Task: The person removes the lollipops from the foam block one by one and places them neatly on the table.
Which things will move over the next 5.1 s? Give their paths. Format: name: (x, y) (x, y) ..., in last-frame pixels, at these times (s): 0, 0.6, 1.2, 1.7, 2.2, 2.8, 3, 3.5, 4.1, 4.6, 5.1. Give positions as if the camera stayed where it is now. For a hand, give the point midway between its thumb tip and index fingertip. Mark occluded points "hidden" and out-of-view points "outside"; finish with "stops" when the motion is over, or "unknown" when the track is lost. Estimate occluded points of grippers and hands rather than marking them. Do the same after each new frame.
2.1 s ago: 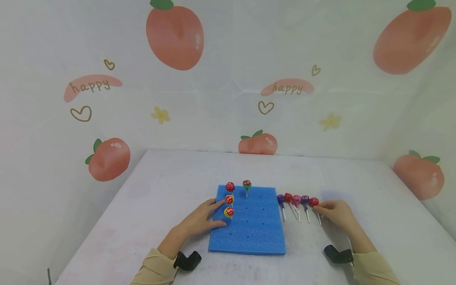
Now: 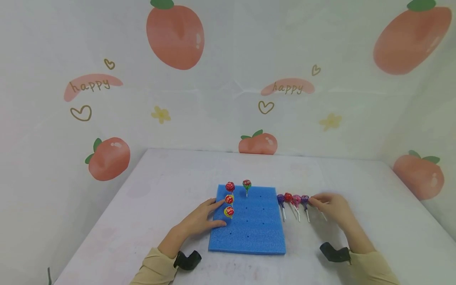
green lollipop: (247, 184) (247, 184) (247, 184) (247, 184) (247, 185) (246, 187) (247, 185) (251, 179) (254, 182) (257, 183) (262, 185)
right hand: (310, 203) (279, 197) (259, 193) (248, 193) (245, 194) (244, 195) (244, 193) (247, 190) (250, 193) (255, 195) (259, 196)

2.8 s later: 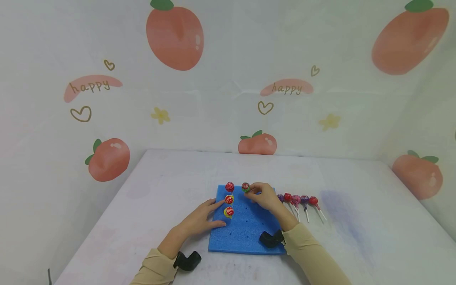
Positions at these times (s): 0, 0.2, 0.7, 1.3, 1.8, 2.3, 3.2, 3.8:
green lollipop: (246, 187) (246, 185) (251, 180) (254, 182) (257, 183) (261, 185) (269, 188) (274, 189)
right hand: (244, 195) (244, 194) (247, 191) (250, 193) (254, 195) (258, 197) (267, 199) (272, 201)

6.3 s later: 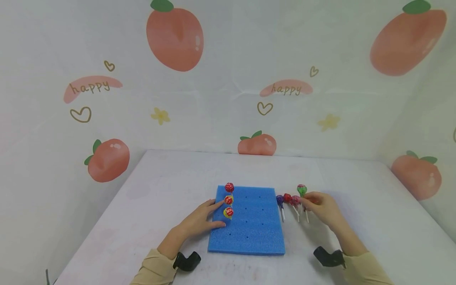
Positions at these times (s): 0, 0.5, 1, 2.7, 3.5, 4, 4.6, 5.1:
green lollipop: (301, 189) (309, 188) (315, 189) (326, 193) (325, 198) (324, 200) stops
right hand: (300, 202) (307, 201) (313, 201) (328, 204) (328, 208) (326, 210) stops

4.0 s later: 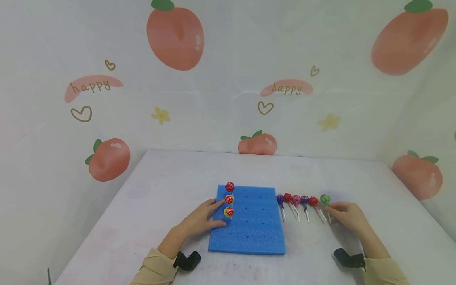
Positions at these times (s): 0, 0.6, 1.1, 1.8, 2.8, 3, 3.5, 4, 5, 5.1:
right hand: (327, 210) (326, 212) (326, 212) (326, 213) (326, 214) (326, 214) (327, 211) (312, 203) (249, 212) (244, 213)

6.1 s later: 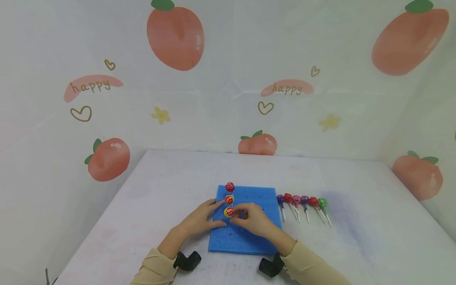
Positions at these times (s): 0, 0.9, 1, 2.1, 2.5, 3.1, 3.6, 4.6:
yellow and red lollipop: (229, 212) (230, 214) (230, 213) (237, 205) (243, 203) (251, 202) (257, 202) (267, 201)
right hand: (228, 219) (227, 219) (227, 220) (234, 214) (240, 213) (249, 211) (255, 211) (266, 211)

